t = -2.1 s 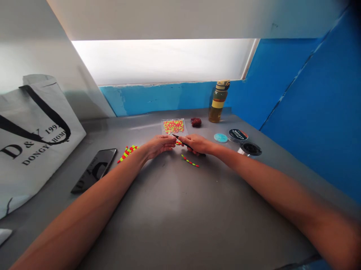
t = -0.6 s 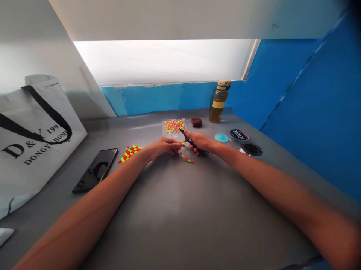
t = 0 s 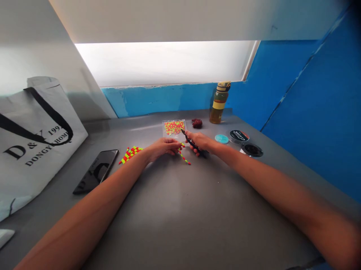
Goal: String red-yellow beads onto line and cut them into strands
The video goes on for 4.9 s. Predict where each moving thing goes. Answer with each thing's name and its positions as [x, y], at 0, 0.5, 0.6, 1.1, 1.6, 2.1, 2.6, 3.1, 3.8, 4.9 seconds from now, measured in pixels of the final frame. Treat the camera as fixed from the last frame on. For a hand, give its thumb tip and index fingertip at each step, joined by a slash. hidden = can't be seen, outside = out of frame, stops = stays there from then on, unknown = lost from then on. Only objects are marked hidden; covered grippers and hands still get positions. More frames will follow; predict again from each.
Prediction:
blue-handled cutting pliers: [191, 142] [192, 136] [186, 146] [176, 169] [175, 163] stops
red-yellow bead strand on line: [180, 152] [181, 147] [180, 147] [180, 145] [180, 145] [180, 145] [177, 143] [180, 144] stops
left hand: [181, 145]/[182, 147] [176, 139]/[177, 140] [176, 139]/[178, 140] [175, 138]/[175, 139] [173, 137]/[174, 137] [172, 136]/[173, 136] [177, 144]/[181, 140] [177, 140]/[178, 142] stops
right hand: [185, 130]/[187, 142] [183, 138]/[191, 137] [183, 142]/[190, 143] [182, 164]/[190, 170] [180, 160]/[189, 167] [183, 144]/[187, 151] [180, 150]/[183, 154] [180, 150]/[180, 155] [181, 151]/[180, 155] [184, 157]/[186, 160]

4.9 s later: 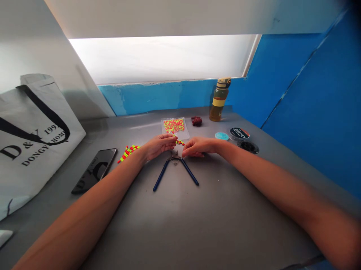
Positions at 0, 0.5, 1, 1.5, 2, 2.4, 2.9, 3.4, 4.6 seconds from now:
left hand: [176, 139]/[177, 139] [176, 139]/[177, 139] [177, 139]/[177, 139] [180, 144]/[181, 145] [180, 143]/[180, 144] [179, 141]/[179, 142] [177, 139]/[177, 140] [178, 141]/[178, 141] [180, 143]/[181, 143]
right hand: [183, 155]/[186, 158] [181, 149]/[184, 155] [182, 153]/[187, 156] [181, 148]/[182, 150] [182, 150]/[185, 148] [183, 151]/[188, 148] [186, 154]/[189, 152] [181, 150]/[182, 151] [180, 147]/[182, 149]

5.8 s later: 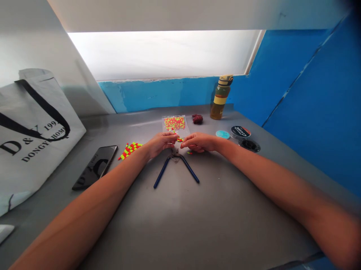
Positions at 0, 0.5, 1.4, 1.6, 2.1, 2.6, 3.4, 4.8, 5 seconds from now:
right hand: [183, 147]/[189, 146] [184, 149]/[190, 147] [185, 152]/[188, 153] [185, 152]/[187, 154] [181, 142]/[181, 144] [181, 144]/[183, 145] [182, 146]/[184, 146] [184, 153]/[186, 155] [185, 153]/[187, 155]

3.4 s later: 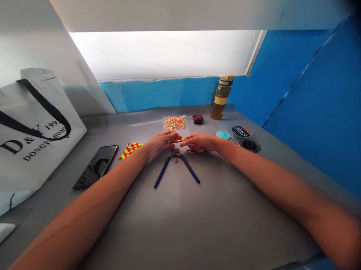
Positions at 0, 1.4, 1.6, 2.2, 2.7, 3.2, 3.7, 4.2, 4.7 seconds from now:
red-yellow bead strand on line: [181, 140] [182, 141] [182, 141] [185, 148] [189, 152] [182, 141] [183, 141] [184, 147] [188, 150]
right hand: [183, 146]/[185, 146] [185, 152]/[187, 155] [185, 153]/[187, 155] [183, 144]/[180, 143] [181, 142]/[184, 144] [183, 145]/[186, 146] [185, 150]/[191, 149] [181, 143]/[181, 145] [180, 142]/[183, 144]

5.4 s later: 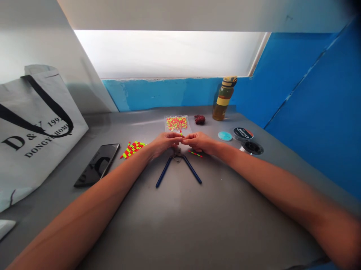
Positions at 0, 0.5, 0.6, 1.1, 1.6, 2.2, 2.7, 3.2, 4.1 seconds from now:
red-yellow bead strand on line: [192, 151] [192, 151] [192, 150] [188, 145] [190, 145] [188, 142] [188, 142] [186, 143] [186, 146]
right hand: [181, 143]/[186, 144] [182, 143]/[186, 143] [183, 141]/[186, 142] [183, 138]/[186, 140] [185, 138]/[189, 140] [187, 140]/[190, 138] [187, 140]/[190, 139] [188, 139]/[191, 138] [186, 145]/[189, 144]

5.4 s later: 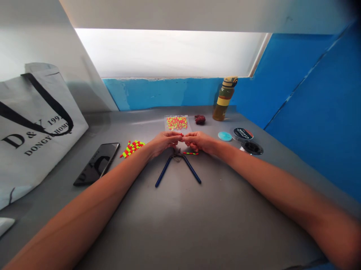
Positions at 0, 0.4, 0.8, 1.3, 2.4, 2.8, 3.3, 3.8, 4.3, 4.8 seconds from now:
left hand: [182, 138]/[184, 137] [183, 137]/[184, 139] [183, 138]/[184, 138] [182, 135]/[182, 136] [181, 134]/[183, 134] [183, 137]/[185, 135] [184, 138]/[183, 136] [183, 136]/[184, 136] [182, 134]/[181, 136] [176, 128]/[174, 129]

